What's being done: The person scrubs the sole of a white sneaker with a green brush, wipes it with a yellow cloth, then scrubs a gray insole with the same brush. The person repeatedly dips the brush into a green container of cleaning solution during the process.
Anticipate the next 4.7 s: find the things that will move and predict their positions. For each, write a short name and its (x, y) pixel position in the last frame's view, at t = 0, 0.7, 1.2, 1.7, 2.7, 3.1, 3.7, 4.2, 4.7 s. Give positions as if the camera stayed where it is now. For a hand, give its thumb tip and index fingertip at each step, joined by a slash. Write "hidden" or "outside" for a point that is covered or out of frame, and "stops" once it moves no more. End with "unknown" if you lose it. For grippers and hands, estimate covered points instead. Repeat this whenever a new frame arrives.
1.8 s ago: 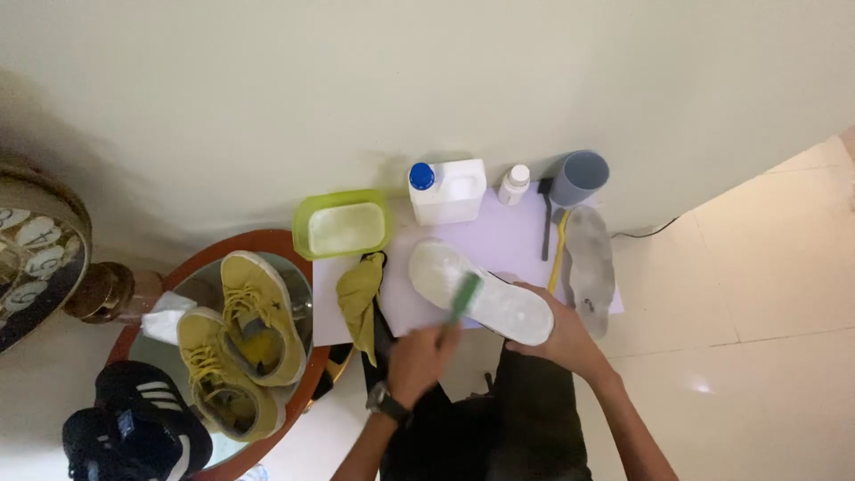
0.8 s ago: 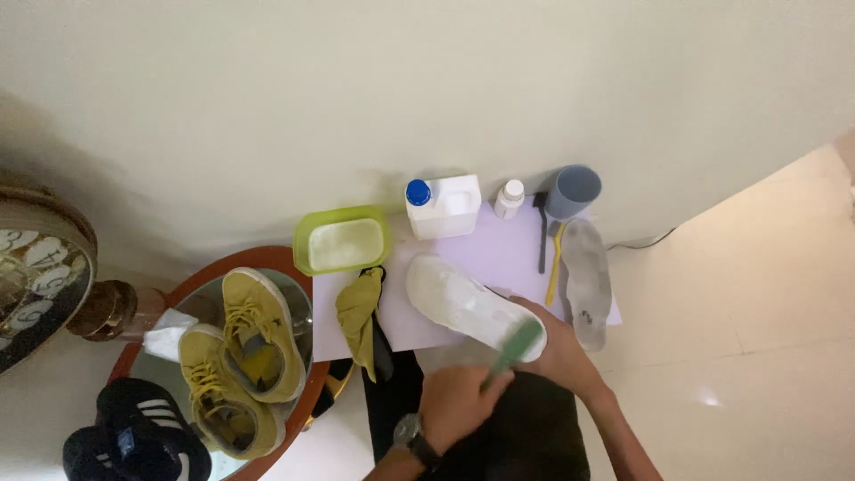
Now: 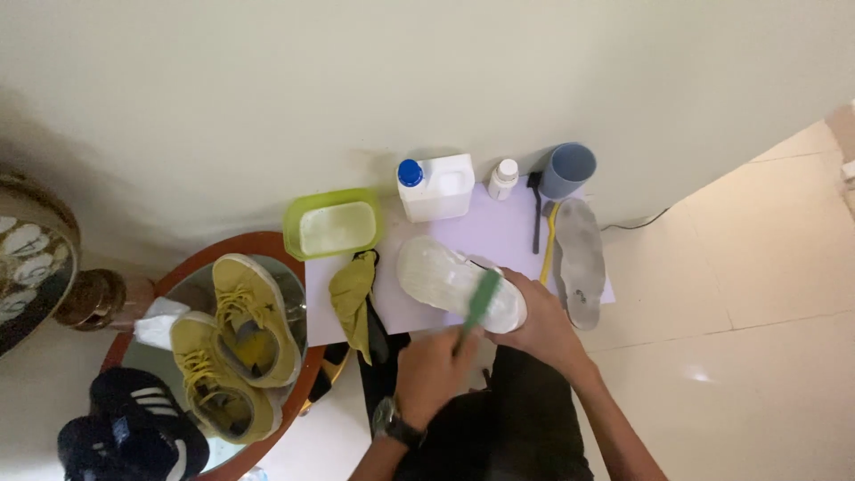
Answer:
green scrub brush: (476, 310) (475, 299) (481, 318) (463, 324) (391, 271) (388, 277) (430, 278) (423, 302) (413, 291)
left hand: (478, 333)/(462, 354) (476, 325)/(441, 349) (479, 343)/(445, 363) (462, 347)/(448, 365) (393, 281)/(381, 315) (387, 288)/(371, 322) (432, 296)/(417, 327) (422, 311)/(405, 354) (411, 301)/(394, 341)
right hand: (483, 335)/(495, 271) (478, 324)/(480, 263) (471, 330)/(478, 262) (501, 338)/(500, 271) (493, 346)/(503, 279) stops

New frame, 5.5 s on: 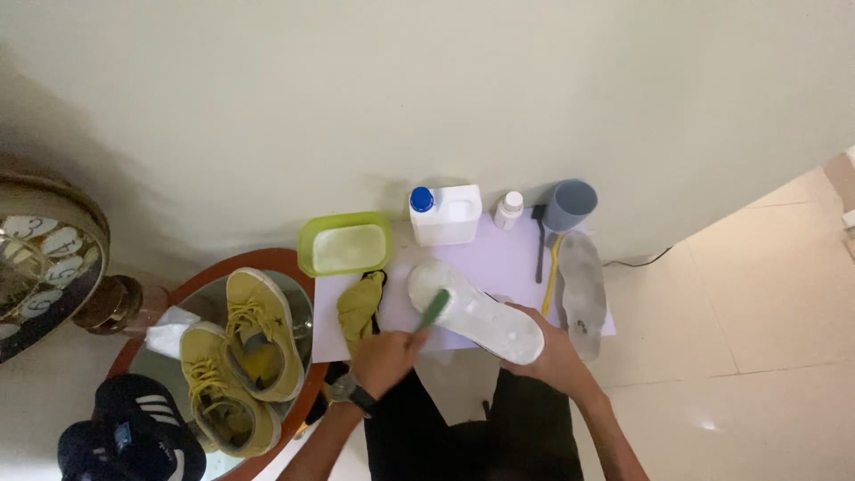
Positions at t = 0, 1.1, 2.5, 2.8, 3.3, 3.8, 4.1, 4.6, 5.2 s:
green scrub brush: (429, 318) (397, 292) (393, 305) (393, 297) (412, 279) (416, 275) (410, 275) (413, 270) (421, 292)
left hand: (427, 326)/(406, 365) (384, 301)/(406, 332) (385, 306)/(384, 316) (372, 282)/(363, 315) (405, 270)/(388, 304) (410, 283)/(406, 300) (402, 279)/(400, 299) (408, 274)/(405, 300) (415, 300)/(408, 324)

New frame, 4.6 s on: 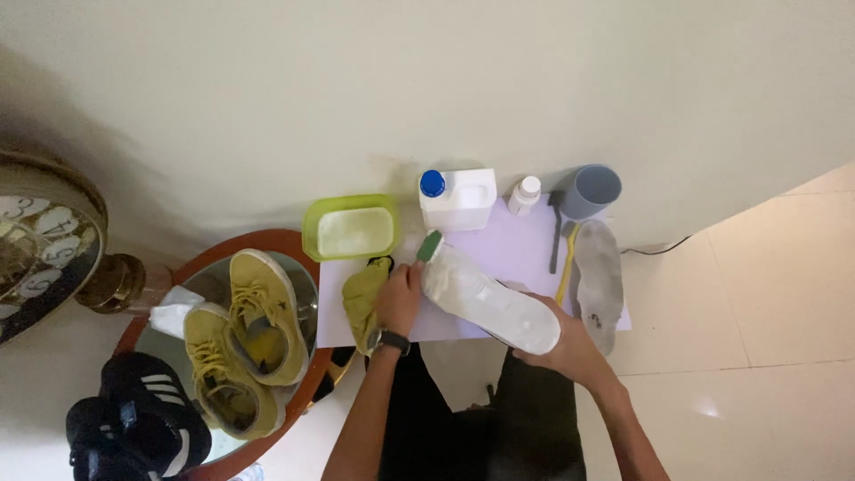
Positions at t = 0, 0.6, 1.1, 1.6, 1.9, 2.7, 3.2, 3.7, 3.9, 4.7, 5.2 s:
green scrub brush: (423, 257) (431, 281) (437, 306) (452, 309) (439, 313) (458, 321) (418, 292) (414, 283) (440, 289) (422, 274) (433, 288)
left hand: (417, 260)/(413, 286) (424, 289)/(416, 313) (432, 312)/(417, 341) (448, 316)/(435, 337) (432, 328)/(418, 342) (456, 335)/(439, 351) (419, 300)/(408, 318) (410, 288)/(404, 320) (436, 292)/(426, 327) (419, 277)/(411, 312) (415, 284)/(415, 319)
right hand: (514, 359)/(524, 298) (514, 361)/(524, 296) (514, 362)/(523, 297) (511, 364)/(518, 295) (514, 357)/(521, 293) (504, 354)/(507, 288) (492, 358)/(504, 286) (507, 357)/(517, 287) (509, 362)/(521, 294) stops

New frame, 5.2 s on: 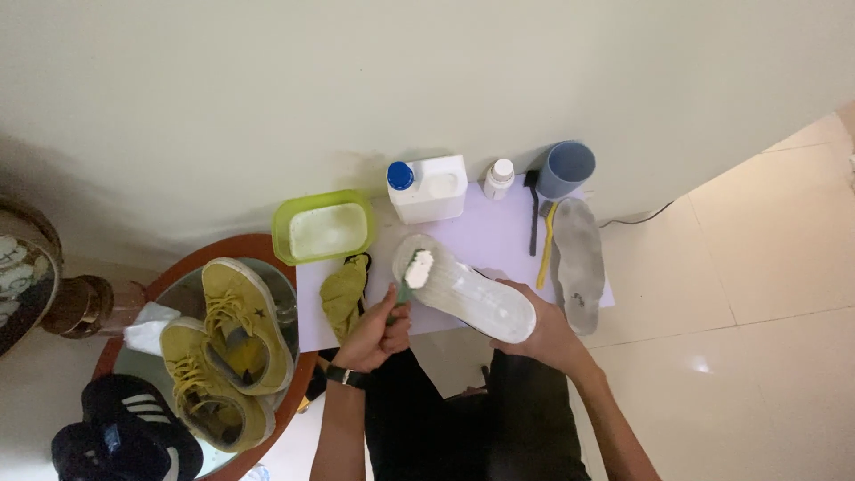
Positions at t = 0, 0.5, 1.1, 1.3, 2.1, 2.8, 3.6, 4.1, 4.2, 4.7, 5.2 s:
green scrub brush: (410, 282) (401, 272) (380, 266) (450, 307) (482, 327) (413, 279) (395, 279) (424, 311) (423, 317) (387, 279) (409, 286)
left hand: (391, 280)/(395, 316) (386, 278)/(395, 294) (384, 274)/(372, 294) (453, 319)/(440, 327) (480, 337)/(463, 343) (414, 292)/(406, 306) (385, 280)/(386, 315) (414, 314)/(413, 353) (411, 316)/(406, 353) (375, 292)/(385, 309) (401, 297)/(400, 319)

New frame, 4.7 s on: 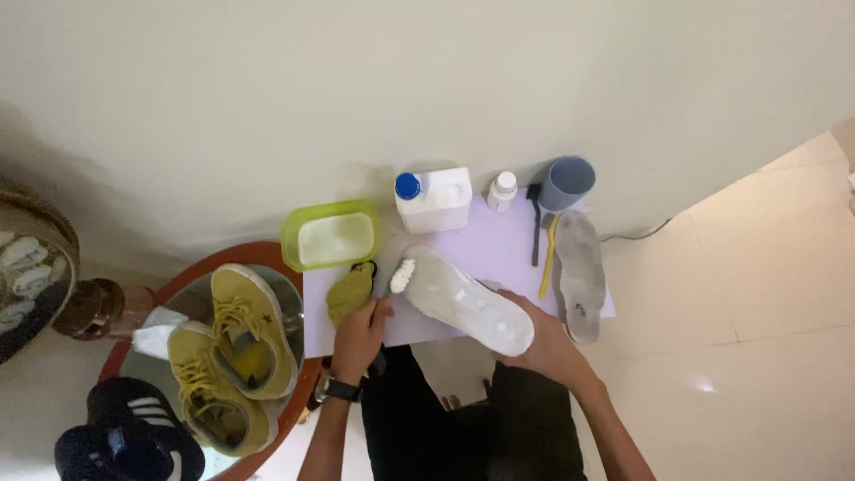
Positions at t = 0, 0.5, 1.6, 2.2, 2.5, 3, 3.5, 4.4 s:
green scrub brush: (394, 286) (416, 293) (424, 304) (418, 273) (397, 277) (441, 292) (462, 336) (456, 315)
left hand: (383, 299)/(391, 316) (408, 304)/(406, 326) (423, 316)/(415, 333) (417, 283)/(408, 302) (394, 280)/(389, 312) (444, 309)/(433, 321) (460, 355)/(446, 373) (458, 331)/(434, 347)

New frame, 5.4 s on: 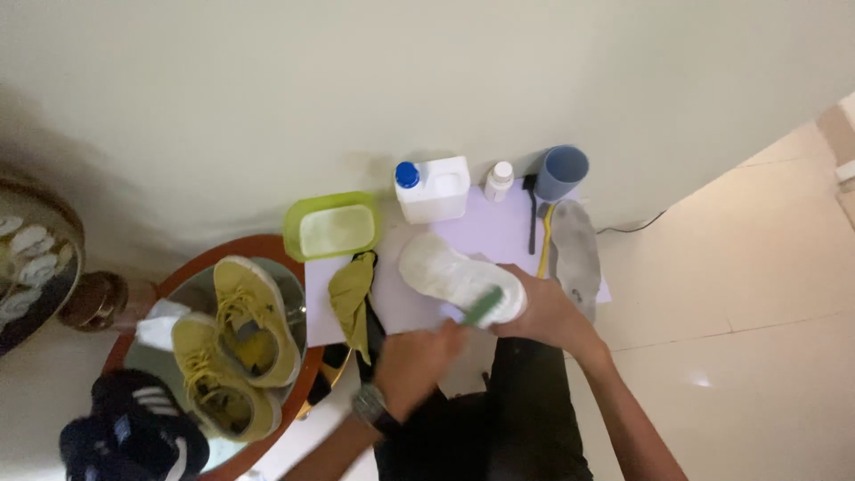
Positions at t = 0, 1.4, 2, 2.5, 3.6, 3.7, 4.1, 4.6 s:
white-soled sneaker: (462, 279) (461, 280) (460, 279) (459, 279) (481, 286) (482, 292) (478, 302) (476, 299)
green scrub brush: (472, 317) (317, 236) stops
yellow cloth with black trim: (351, 298) (351, 298) (351, 298) (352, 293) (398, 275) (403, 268) (420, 254) (418, 258)
left hand: (464, 336)/(442, 344) (346, 296)/(329, 287) (324, 271)/(294, 255) (370, 297)/(338, 305) (379, 266)/(366, 260) (385, 260)/(378, 252) (417, 252)/(421, 232) (415, 272)/(416, 247)
right hand: (486, 334)/(492, 267) (484, 335)/(498, 271) (481, 331)/(497, 272) (480, 332)/(494, 271) (511, 340)/(519, 281) (513, 348)/(521, 288) (502, 353)/(508, 288) (493, 347)/(500, 277)

